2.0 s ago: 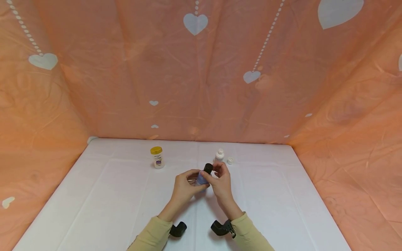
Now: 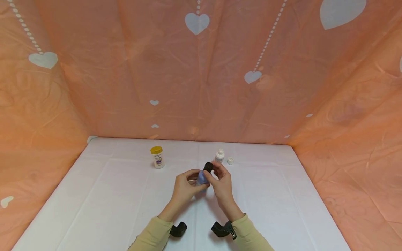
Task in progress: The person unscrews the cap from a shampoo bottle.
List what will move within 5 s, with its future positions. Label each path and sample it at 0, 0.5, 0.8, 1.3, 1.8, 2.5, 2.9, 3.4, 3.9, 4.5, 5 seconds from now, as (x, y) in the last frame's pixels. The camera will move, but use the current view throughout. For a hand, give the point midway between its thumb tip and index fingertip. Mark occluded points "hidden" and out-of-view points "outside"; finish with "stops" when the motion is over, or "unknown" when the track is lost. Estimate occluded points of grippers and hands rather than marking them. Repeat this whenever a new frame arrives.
blue shampoo bottle: (202, 180) (202, 179) (202, 179) (202, 180) (203, 180) (203, 179) (204, 178) (209, 178) (213, 173) (217, 171) (219, 169)
black bottle cap: (209, 167) (208, 167) (209, 167) (208, 167) (210, 164) (217, 162) (224, 166) (232, 172) stops
left hand: (204, 179) (204, 179) (204, 179) (204, 179) (204, 180) (202, 180) (204, 179) (209, 178) (213, 174) (217, 172) (219, 170)
right hand: (204, 168) (205, 167) (204, 169) (205, 171) (206, 166) (214, 164) (220, 167) (228, 173) stops

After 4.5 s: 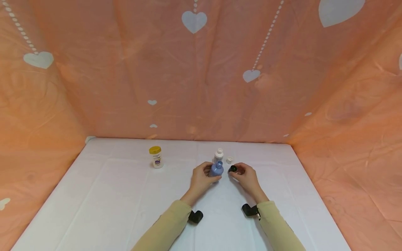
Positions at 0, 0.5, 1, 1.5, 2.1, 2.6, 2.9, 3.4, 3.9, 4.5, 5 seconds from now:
left hand: (216, 171) (218, 170) (218, 169) (216, 170) (212, 171) (197, 173) (189, 176) (170, 178) (149, 172) (145, 163) (151, 159)
right hand: (229, 170) (229, 170) (229, 170) (229, 171) (232, 172) (237, 171) (233, 170) (210, 168) (183, 164) (169, 158) (162, 154)

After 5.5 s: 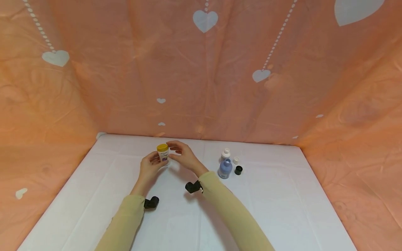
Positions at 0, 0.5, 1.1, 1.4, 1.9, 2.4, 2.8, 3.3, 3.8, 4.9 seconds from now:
white bottle with yellow lid: (163, 154) (165, 156) (172, 158) (177, 161) (190, 168) (204, 176) (210, 182) (212, 186) (213, 189) (210, 181)
left hand: (163, 157) (165, 157) (171, 159) (175, 162) (188, 169) (202, 177) (208, 183) (210, 186) (211, 190) (209, 182)
right hand: (166, 150) (164, 150) (170, 152) (176, 154) (190, 161) (206, 169) (213, 175) (214, 178) (214, 181) (211, 172)

